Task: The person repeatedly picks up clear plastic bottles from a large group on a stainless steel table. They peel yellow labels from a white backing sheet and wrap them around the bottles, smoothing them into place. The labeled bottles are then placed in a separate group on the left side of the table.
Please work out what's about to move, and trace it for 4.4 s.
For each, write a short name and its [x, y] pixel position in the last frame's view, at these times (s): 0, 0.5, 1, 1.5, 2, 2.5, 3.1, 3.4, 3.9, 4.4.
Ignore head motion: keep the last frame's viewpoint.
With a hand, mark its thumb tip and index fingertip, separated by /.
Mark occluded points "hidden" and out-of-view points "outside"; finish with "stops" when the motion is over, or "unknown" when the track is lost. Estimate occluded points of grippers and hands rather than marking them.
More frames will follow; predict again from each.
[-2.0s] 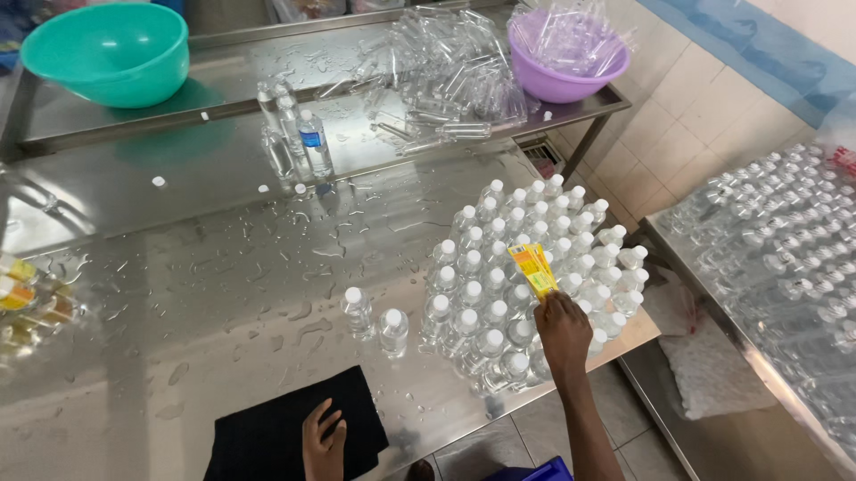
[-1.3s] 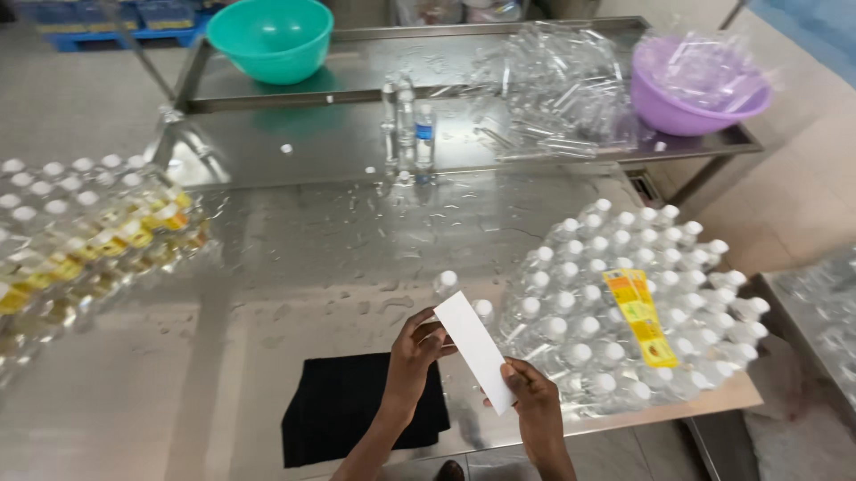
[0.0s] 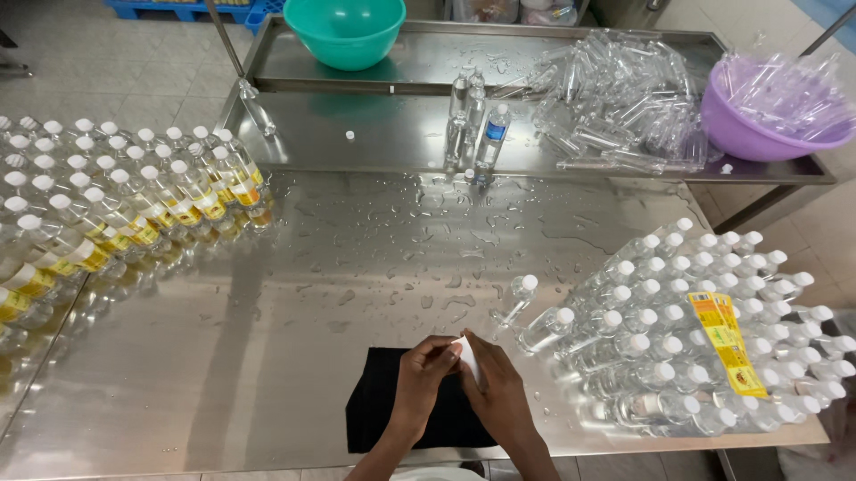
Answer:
clear plastic bottle with white cap: [546, 329] [546, 329] [546, 329] [546, 329] [546, 329] [546, 329] [546, 329] [546, 329] [535, 331] [420, 383]
yellow bottle label: [467, 359] [508, 353] [505, 388] [463, 350] [485, 377] [502, 362] [569, 389] [714, 428] [614, 395] [558, 382]
white backing strip: hidden hidden hidden hidden hidden hidden [488, 367] [521, 380] [528, 380] [528, 380]
left hand: [459, 347]/[466, 344] [503, 353]/[503, 342] [513, 364]/[520, 355] [446, 335]/[447, 329] [487, 353]/[482, 334] [517, 377]/[506, 339] [460, 341]/[469, 346] [497, 353]/[505, 348] [554, 340]/[532, 310] [432, 341]/[427, 354]
right hand: [463, 366]/[466, 332] [512, 362]/[503, 332] [524, 361]/[514, 352] [514, 389]/[505, 397] [504, 364]/[499, 367] [513, 364]/[505, 362] [621, 407]/[613, 405] [750, 446]/[738, 445] [656, 403]/[652, 401] [584, 378]/[581, 381]

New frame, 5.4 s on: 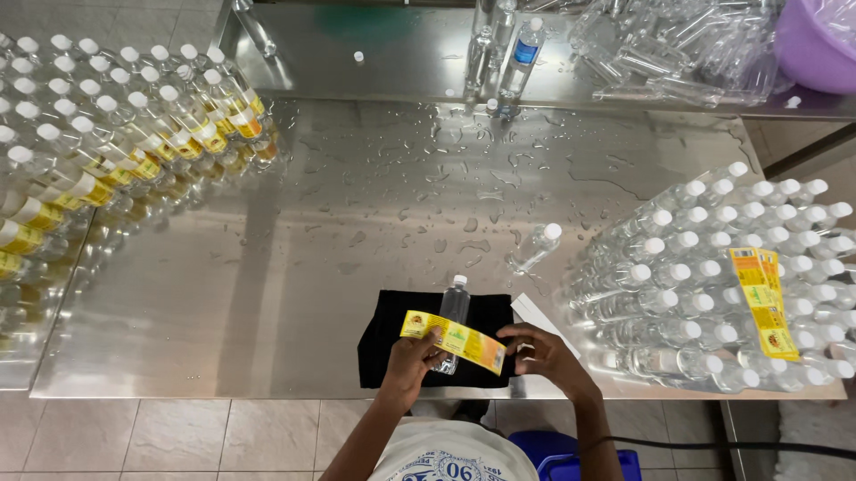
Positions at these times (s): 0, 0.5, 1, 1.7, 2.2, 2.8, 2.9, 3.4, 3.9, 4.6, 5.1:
clear plastic bottle with white cap: [452, 322] [452, 322] [452, 322] [452, 322] [452, 322] [452, 322] [452, 322] [453, 323] [442, 299] [376, 319] [340, 317]
yellow bottle label: [453, 341] [447, 343] [449, 343] [450, 346] [450, 346] [449, 346] [448, 345] [452, 341] [461, 327] [407, 334] [372, 331]
left hand: [438, 332]/[440, 334] [435, 339]/[434, 340] [436, 340]/[433, 340] [442, 338]/[430, 343] [444, 338]/[433, 346] [439, 340]/[432, 343] [438, 340]/[429, 344] [437, 343]/[413, 328] [454, 318]/[452, 324] [389, 327]/[380, 292] [348, 324]/[341, 291]
right hand: [512, 366]/[501, 335] [473, 350]/[467, 349] [475, 346]/[472, 348] [475, 343]/[474, 352] [475, 344]/[473, 352] [468, 341]/[468, 352] [466, 341]/[467, 351] [464, 347]/[462, 342] [447, 339]/[490, 313] [401, 355]/[418, 308] [365, 354]/[385, 308]

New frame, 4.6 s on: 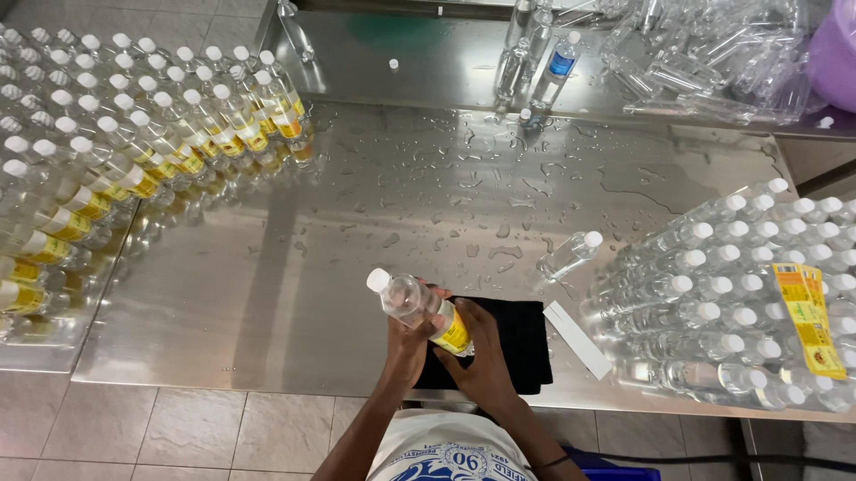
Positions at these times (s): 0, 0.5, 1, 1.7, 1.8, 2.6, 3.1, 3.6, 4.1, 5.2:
clear plastic bottle with white cap: [423, 313] [387, 311] [363, 298] [293, 273] stops
clear plastic bottle with white cap: [568, 257] [568, 257] [568, 257] [568, 257] [568, 257] [556, 253] [471, 323] [496, 331] [487, 327] [487, 327]
yellow bottle label: [451, 330] [415, 326] [386, 315] [311, 281] stops
yellow bottle label: hidden hidden hidden hidden hidden [789, 298] [795, 300] [562, 321] [502, 325] [539, 333]
left hand: [438, 321]/[426, 287] [395, 316]/[386, 285] [371, 290]/[366, 275] [305, 265]/[264, 257] [311, 270]/[268, 262] [584, 255]/[555, 228] [506, 299]/[467, 295] [514, 306]/[509, 291] [496, 321]/[494, 331] [531, 321]/[532, 307]
right hand: [441, 351]/[460, 305] [405, 348]/[425, 304] [412, 340]/[428, 299] [651, 350]/[654, 339] [665, 346]/[669, 335] [798, 338]/[801, 328] [803, 334]/[808, 329] [585, 344]/[581, 326] [492, 342]/[515, 309] [545, 328]/[543, 324]

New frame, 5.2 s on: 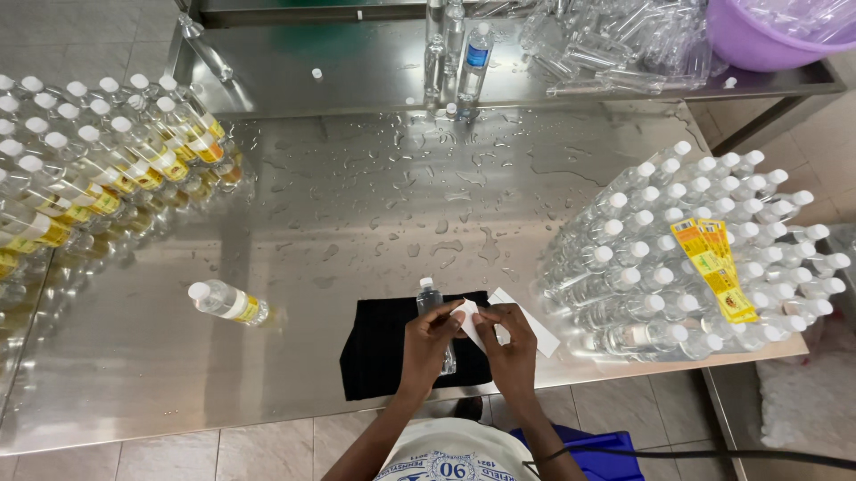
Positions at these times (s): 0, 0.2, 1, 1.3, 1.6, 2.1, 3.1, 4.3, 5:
yellow bottle label: [473, 325] [486, 321] [487, 309] [502, 303] [506, 324] [590, 320] [467, 323] [442, 345] [442, 349]
white backing strip: hidden hidden hidden hidden hidden [496, 295] [527, 305] stops
left hand: [463, 314]/[465, 300] [472, 314]/[474, 304] [485, 293]/[471, 275] [466, 321]/[481, 302] [509, 320]/[504, 294] [466, 274]/[480, 276] [460, 329]/[452, 328] [429, 349]/[420, 351] [429, 353]/[427, 362]
right hand: [478, 319]/[476, 315] [499, 312]/[499, 311] [504, 303]/[502, 305] [517, 304]/[512, 299] [503, 320]/[495, 310] [643, 346]/[646, 340] [521, 340]/[515, 321] [451, 341]/[456, 352] [452, 346]/[455, 356]

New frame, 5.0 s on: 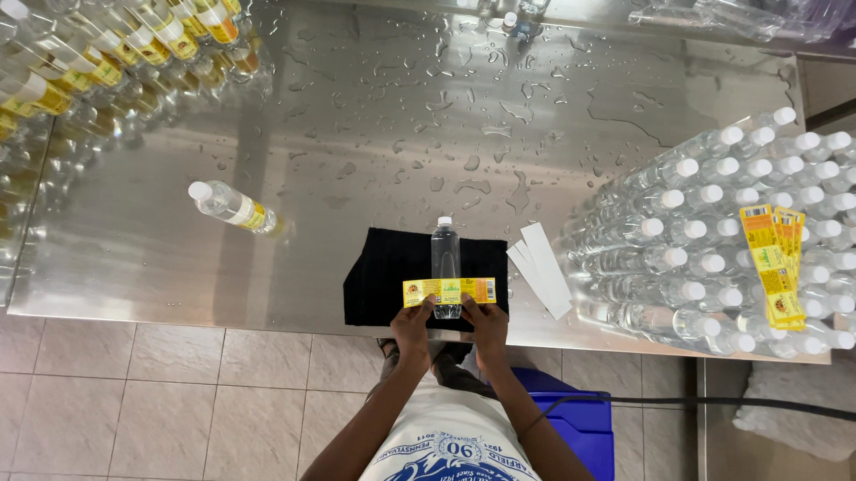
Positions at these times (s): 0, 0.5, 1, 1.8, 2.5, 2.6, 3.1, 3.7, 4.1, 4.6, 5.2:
clear plastic bottle with white cap: [445, 269] [445, 269] [447, 253] [328, 292] [200, 238] [195, 227] [199, 229] stops
clear plastic bottle with white cap: [617, 240] [617, 240] [617, 240] [617, 240] [617, 240] [617, 240] [617, 240] [606, 229] [470, 243] [442, 283] [442, 283]
yellow bottle label: [449, 291] [450, 290] [458, 279] [365, 308] [227, 246] [224, 239] stops
yellow bottle label: hidden hidden hidden hidden hidden hidden [773, 242] [779, 249] [610, 258] [496, 267] [470, 267]
left hand: [435, 293]/[432, 300] [438, 295]/[430, 300] [446, 295]/[428, 276] [345, 300]/[336, 263] [256, 250]/[217, 230] [274, 258]/[233, 235] [396, 257]/[357, 240] [617, 246]/[605, 207] [473, 225]/[452, 213] [446, 246]/[434, 234] [462, 262]/[465, 253]
right hand: [461, 291]/[462, 300] [444, 295]/[461, 296] [445, 299]/[477, 283] [350, 329]/[355, 277] [634, 297]/[636, 283] [721, 294]/[725, 286] [761, 278]/[766, 275] [787, 286]/[793, 285] [624, 282]/[622, 268] [517, 283]/[519, 267] [463, 277]/[478, 249]

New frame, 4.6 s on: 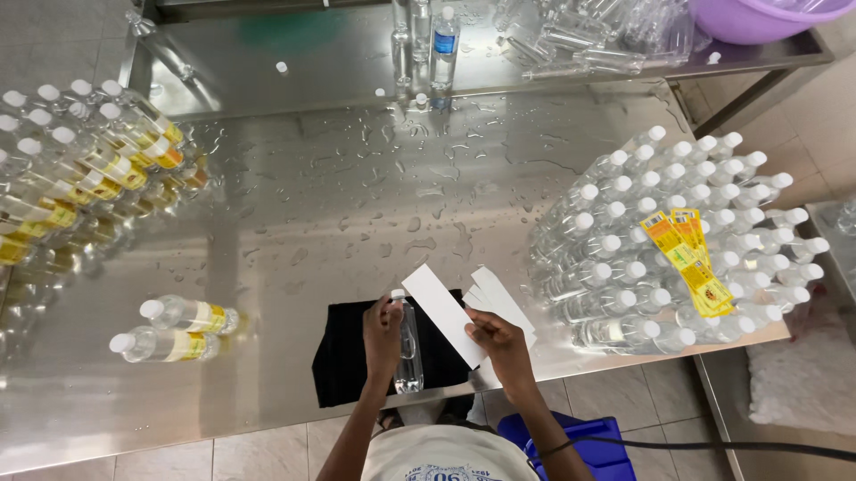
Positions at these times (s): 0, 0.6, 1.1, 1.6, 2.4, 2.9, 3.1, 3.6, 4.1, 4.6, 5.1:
yellow bottle label: [445, 315] [415, 322] [423, 326] [431, 322] [404, 333] [434, 328] [445, 329] [476, 335] [604, 320] [461, 324] [414, 337]
white backing strip: hidden hidden hidden hidden hidden hidden hidden [450, 318] [498, 306] stops
left hand: [399, 307]/[388, 297] [407, 319]/[410, 310] [412, 321]/[414, 310] [427, 323]/[426, 308] [393, 311]/[375, 293] [385, 330]/[399, 335] [439, 351]/[438, 314] [437, 303]/[447, 311] [464, 269]/[466, 266] [454, 318]/[451, 319] [398, 344]/[400, 345]
right hand: [467, 326]/[467, 311] [411, 333]/[418, 303] [419, 334]/[421, 307] [434, 331]/[433, 310] [492, 328]/[487, 316] [464, 320]/[461, 319] [455, 329]/[448, 324] [495, 332]/[489, 323] [627, 333]/[622, 321] [494, 368]/[477, 365] [440, 375]/[436, 358]

